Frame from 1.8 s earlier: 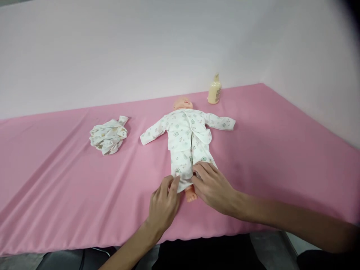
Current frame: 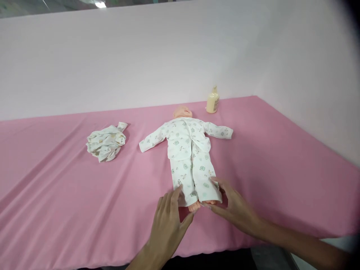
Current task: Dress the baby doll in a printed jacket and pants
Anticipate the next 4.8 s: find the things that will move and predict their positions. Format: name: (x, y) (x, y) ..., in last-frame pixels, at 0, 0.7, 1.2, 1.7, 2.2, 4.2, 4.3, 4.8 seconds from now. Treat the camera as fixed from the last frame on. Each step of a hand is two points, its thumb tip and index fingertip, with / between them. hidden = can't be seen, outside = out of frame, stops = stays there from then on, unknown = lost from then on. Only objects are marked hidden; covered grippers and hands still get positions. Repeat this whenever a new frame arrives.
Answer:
white printed baby pants: (193, 176) (192, 179) (192, 179) (191, 182) (192, 182) (194, 187) stops
left hand: (191, 208)/(182, 187) (177, 170)/(175, 159) (172, 151)/(174, 145) (165, 160)/(167, 160) (169, 159)/(165, 155) (167, 163)/(169, 170) (167, 163)/(169, 169) (169, 153)/(168, 149)
right hand: (209, 202)/(210, 180) (202, 153)/(205, 149) (206, 141)/(202, 140) (208, 147)/(208, 151) (210, 154)/(209, 156) (211, 161)/(213, 166) stops

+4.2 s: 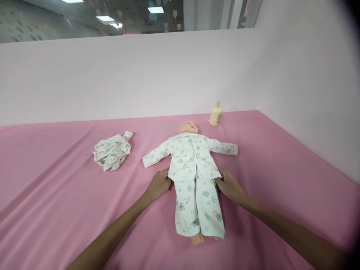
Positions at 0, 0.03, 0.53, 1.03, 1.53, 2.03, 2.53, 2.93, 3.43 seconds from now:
left hand: (171, 177)/(172, 183) (171, 176)/(173, 183) (174, 167)/(173, 162) (179, 172)/(174, 167) (177, 182)/(181, 166) (172, 175)/(174, 166) (187, 180)/(187, 185) (189, 148)/(191, 140) (190, 153)/(193, 143)
right hand: (215, 176)/(217, 182) (215, 176)/(217, 182) (214, 176)/(219, 182) (215, 175)/(218, 179) (219, 176)/(224, 177) (215, 175)/(211, 166) (201, 180)/(204, 187) (193, 139)/(192, 133) (188, 137)/(192, 140)

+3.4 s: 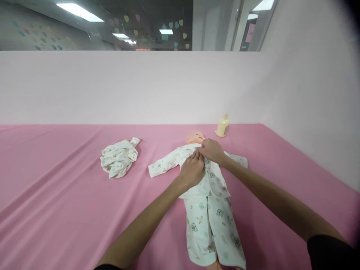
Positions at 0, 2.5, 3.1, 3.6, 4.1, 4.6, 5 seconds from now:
left hand: (202, 164)/(205, 154) (197, 154)/(198, 154) (196, 156)/(196, 157) (198, 155)/(197, 157) (197, 155)/(204, 153) (200, 156)/(201, 159) (202, 153)/(201, 158)
right hand: (199, 147)/(203, 150) (206, 154)/(203, 154) (203, 154)/(202, 154) (206, 154)/(203, 153) (205, 155)/(207, 156) (207, 154)/(210, 155) (211, 154)/(214, 155)

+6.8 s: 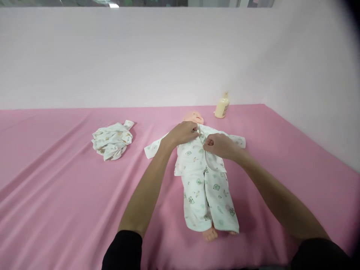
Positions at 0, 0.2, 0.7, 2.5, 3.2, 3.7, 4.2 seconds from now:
white printed baby jacket: (200, 149) (199, 148) (199, 147) (197, 143) (194, 144) stops
left hand: (198, 134)/(192, 135) (199, 135)/(193, 137) (200, 139)/(199, 143) (169, 132)/(161, 131) (169, 127)/(163, 131) (166, 127)/(163, 132) (171, 129)/(167, 132)
right hand: (206, 149)/(209, 149) (208, 148)/(211, 150) (209, 148)/(209, 152) (239, 131)/(245, 133) (188, 132)/(189, 132) (186, 131)/(193, 129) (184, 132)/(188, 129)

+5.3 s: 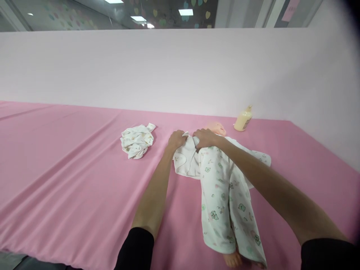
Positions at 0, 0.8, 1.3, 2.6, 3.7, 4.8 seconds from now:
left hand: (187, 136)/(184, 140) (189, 139)/(186, 140) (185, 136)/(182, 143) (192, 139)/(192, 136) (188, 154)/(183, 148) (182, 152)/(181, 154)
right hand: (197, 148)/(195, 140) (200, 143)/(193, 137) (194, 145)/(191, 139) (194, 143)/(197, 137) (187, 147)/(184, 143) (186, 149)/(187, 144)

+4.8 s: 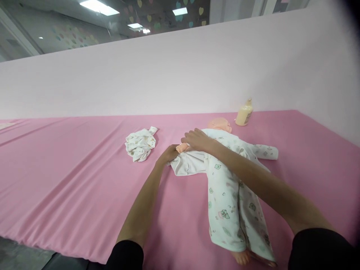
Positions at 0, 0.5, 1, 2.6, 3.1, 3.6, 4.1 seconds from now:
baby doll: (227, 167) (227, 169) (222, 167) (216, 164) (214, 164) (215, 164) (217, 164)
white printed baby jacket: (217, 151) (217, 153) (214, 152) (238, 156) (238, 156) (250, 154) (252, 152)
left hand: (183, 151)/(183, 154) (186, 149)/(185, 148) (182, 150)/(181, 150) (180, 146)/(176, 150) (183, 135)/(180, 138) (244, 145)/(238, 137) (247, 144)/(245, 142)
right hand: (186, 148)/(187, 144) (178, 148)/(180, 140) (179, 148)/(181, 137) (270, 145)/(269, 146) (269, 145)/(274, 147) (288, 134)/(287, 131) (299, 126)/(301, 123)

